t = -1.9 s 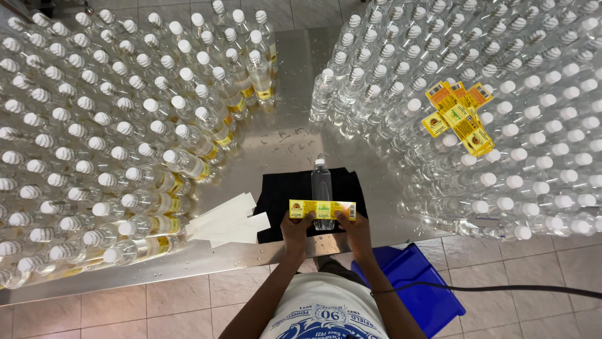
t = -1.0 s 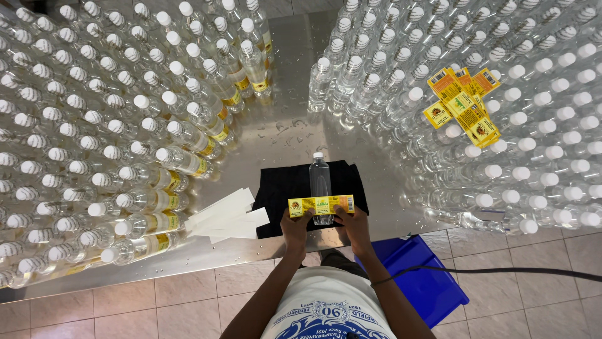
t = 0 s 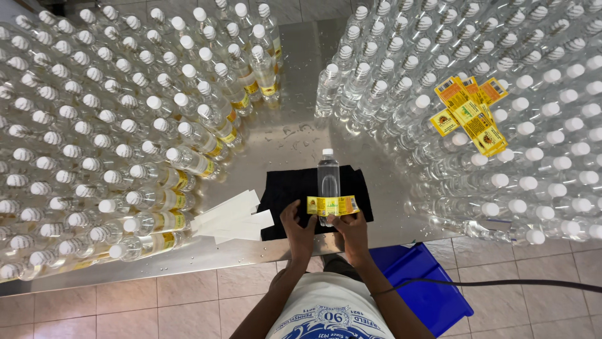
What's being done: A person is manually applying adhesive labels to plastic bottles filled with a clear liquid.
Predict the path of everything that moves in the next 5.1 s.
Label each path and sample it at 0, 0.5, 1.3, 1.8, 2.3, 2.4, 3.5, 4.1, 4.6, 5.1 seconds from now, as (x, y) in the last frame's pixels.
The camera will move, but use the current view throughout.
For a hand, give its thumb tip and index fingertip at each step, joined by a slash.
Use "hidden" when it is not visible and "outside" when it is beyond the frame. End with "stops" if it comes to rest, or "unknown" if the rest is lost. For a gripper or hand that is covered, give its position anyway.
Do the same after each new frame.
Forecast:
clear plastic bottle with white cap: (329, 187) (287, 192) (222, 212) (196, 186) (183, 182) stops
yellow adhesive label: (331, 205) (311, 203) hidden hidden (197, 186) stops
clear plastic bottle with white cap: hidden hidden hidden hidden hidden hidden hidden hidden (363, 107) (323, 183)
yellow adhesive label: (471, 117) (471, 117) (471, 117) (471, 117) (461, 114) (462, 111) (470, 108) (320, 175) (275, 224) (270, 210)
left hand: (315, 217)/(298, 202) (323, 214)/(306, 196) (251, 209)/(221, 202) (210, 185)/(187, 196) (213, 195)/(214, 189) (227, 200)/(225, 193) (410, 179)/(412, 171) (314, 176)/(315, 175) (262, 225)/(267, 221) (261, 215)/(255, 225)
right hand: (329, 213)/(345, 203) (306, 225)/(344, 185) (276, 231)/(268, 203) (399, 195)/(399, 182) (466, 125)/(479, 110) (468, 122)/(480, 108) (491, 116)/(494, 107) (359, 149)/(362, 142) (352, 104)/(380, 103) (313, 180)/(326, 181)

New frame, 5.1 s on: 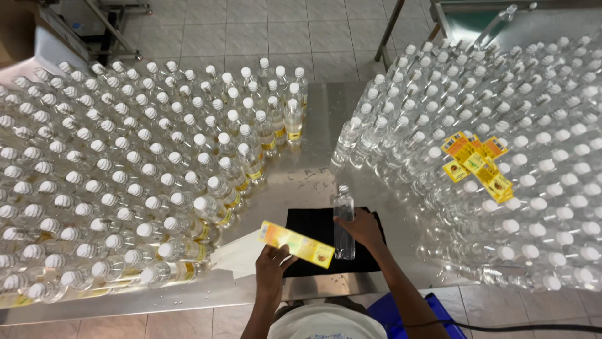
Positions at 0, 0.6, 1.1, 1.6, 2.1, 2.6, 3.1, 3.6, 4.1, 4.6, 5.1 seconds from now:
clear plastic bottle with white cap: (344, 222) (339, 237) stops
yellow adhesive label: (296, 244) (308, 255) (330, 256) (355, 237) (373, 230) (388, 238) (370, 234) (342, 233) (325, 256) (315, 251) (304, 250)
left hand: (287, 249)/(280, 258) (308, 246)/(310, 239) (300, 234)/(312, 230) (341, 234)/(341, 224) (365, 228)/(365, 223) (373, 227)/(377, 223) (367, 229)/(370, 224) (317, 224)/(318, 216) (320, 237)/(317, 222) (300, 248)/(305, 230) (276, 232)/(285, 237)
right hand: (335, 218)/(346, 221) (318, 225)/(309, 220) (325, 233)/(325, 218) (349, 238)/(351, 220) (373, 235)/(369, 219) (382, 227)/(380, 220) (376, 227)/(370, 222) (369, 252)/(363, 257) (334, 237)/(330, 231) (322, 242)/(315, 234) (313, 247)/(309, 239)

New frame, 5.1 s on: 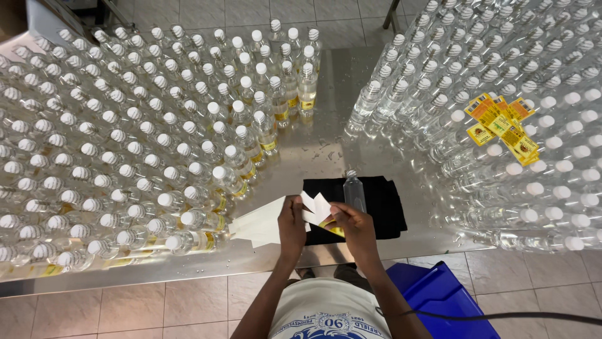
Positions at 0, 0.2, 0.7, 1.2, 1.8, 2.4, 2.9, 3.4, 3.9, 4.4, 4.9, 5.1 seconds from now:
clear plastic bottle with white cap: (355, 201) (355, 201) (355, 201) (355, 201) (355, 201) (355, 201) (355, 201) (355, 201) (359, 202) (343, 188) (298, 217) (294, 215)
yellow adhesive label: (325, 215) (326, 193) (353, 187) (341, 211) (355, 214) (352, 222) (353, 222) (353, 223) (356, 221) (358, 211) (315, 226) (309, 229)
white label backing strip: (309, 209) (294, 206) (257, 207) stops
left hand: (295, 199)/(304, 204) (273, 202)/(281, 203) (249, 224)/(235, 222) (336, 205)/(336, 207) (354, 213)/(348, 220) (351, 220)/(340, 222) (354, 222)/(341, 225) (352, 222)/(340, 226) (350, 226)/(324, 220) (364, 218)/(343, 200) (329, 225)/(310, 204) (317, 227)/(298, 209)
right hand: (334, 211)/(329, 204) (353, 201)/(348, 196) (371, 192)/(363, 185) (385, 225)/(373, 225) (371, 216)/(368, 215) (365, 220)/(369, 219) (367, 220)/(371, 218) (366, 220)/(371, 219) (356, 227)/(369, 217) (351, 228)/(376, 193) (312, 237)/(312, 202) (306, 237)/(300, 204)

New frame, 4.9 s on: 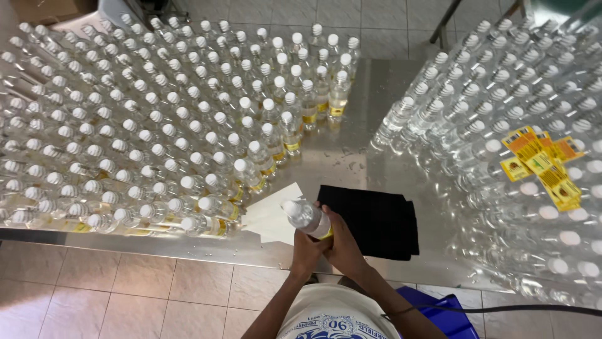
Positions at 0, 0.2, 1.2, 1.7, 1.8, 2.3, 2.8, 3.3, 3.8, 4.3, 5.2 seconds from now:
clear plastic bottle with white cap: (309, 218) (305, 217) (311, 118) stops
yellow adhesive label: (325, 231) (318, 232) (312, 131) stops
clear plastic bottle with white cap: (392, 122) (392, 122) (392, 122) (392, 122) (392, 122) (392, 122) (392, 122) (388, 114) (378, 196) (368, 217) (368, 217)
yellow adhesive label: hidden (540, 162) (540, 162) (535, 147) (533, 154) (545, 152) (387, 205) (320, 246) (346, 218) (328, 237) (339, 231)
left hand: (337, 232)/(322, 208) (326, 232)/(310, 211) (309, 231)/(302, 212) (364, 226)/(360, 227) (376, 223)/(376, 228) (398, 228)/(402, 234) (367, 197)/(370, 196) (306, 240)/(301, 236) (327, 214)/(323, 210) (338, 224)/(356, 213) (329, 209)/(333, 213)
right hand: (320, 240)/(325, 206) (313, 240)/(313, 206) (319, 153)/(331, 134) (528, 170)/(534, 154) (526, 175)/(543, 154) (536, 170)/(549, 158) (396, 207)/(398, 180) (376, 119)/(400, 111) (367, 195)/(379, 201) (360, 208)/(359, 197) (346, 216)/(350, 203)

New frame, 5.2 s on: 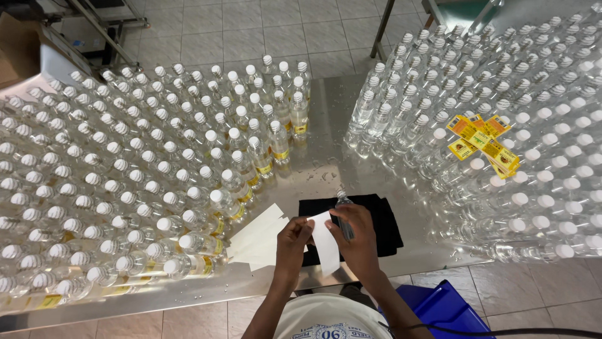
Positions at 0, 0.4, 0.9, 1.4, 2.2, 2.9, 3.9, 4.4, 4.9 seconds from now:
yellow adhesive label: (325, 241) (326, 235) (329, 238) (336, 236) (333, 225) (329, 245) (316, 237) (343, 211) (326, 230)
white label backing strip: hidden hidden hidden hidden hidden hidden (310, 235) (263, 234) (259, 238)
left hand: (312, 223)/(315, 226) (313, 229)/(316, 231) (314, 232)/(320, 229) (324, 236)/(327, 230) (311, 229)/(313, 222) (323, 230)/(317, 212) (301, 229)/(310, 223) (236, 245)/(234, 242) (292, 231)/(313, 234)
right hand: (328, 226)/(330, 214) (320, 236)/(322, 220) (320, 239)/(318, 224) (331, 231)/(329, 227) (354, 229)/(351, 231) (336, 232)/(333, 231) (322, 239)/(319, 232) (368, 213)/(365, 206) (345, 244)/(336, 240)

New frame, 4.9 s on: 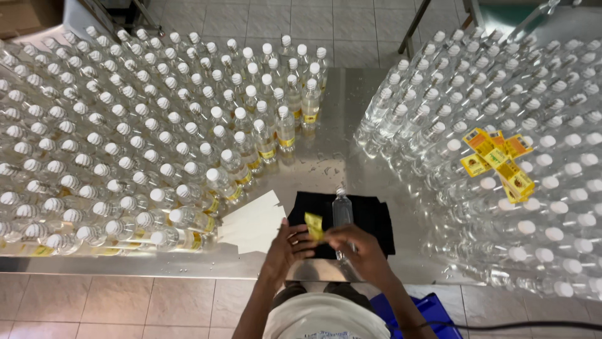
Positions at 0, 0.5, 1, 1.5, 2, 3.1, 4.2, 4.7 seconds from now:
clear plastic bottle with white cap: (342, 221) (342, 221) (342, 221) (342, 221) (342, 221) (320, 208) (269, 182) (263, 170)
yellow adhesive label: (315, 227) (344, 229) (346, 235) (345, 240) (346, 242) (343, 224) hidden (269, 179)
left hand: (284, 221)/(306, 226) (326, 227)/(326, 226) (337, 241)/(334, 241) (338, 238)/(333, 243) (340, 238)/(336, 245) (330, 237)/(322, 217) (286, 191)/(259, 175) (275, 178)/(261, 184)
right hand: (335, 243)/(326, 237) (384, 237)/(379, 223) (360, 243)/(356, 242) (356, 245)/(357, 242) (358, 245)/(362, 242) (334, 248)/(363, 219) (345, 244)/(362, 216) (459, 192)/(458, 185)

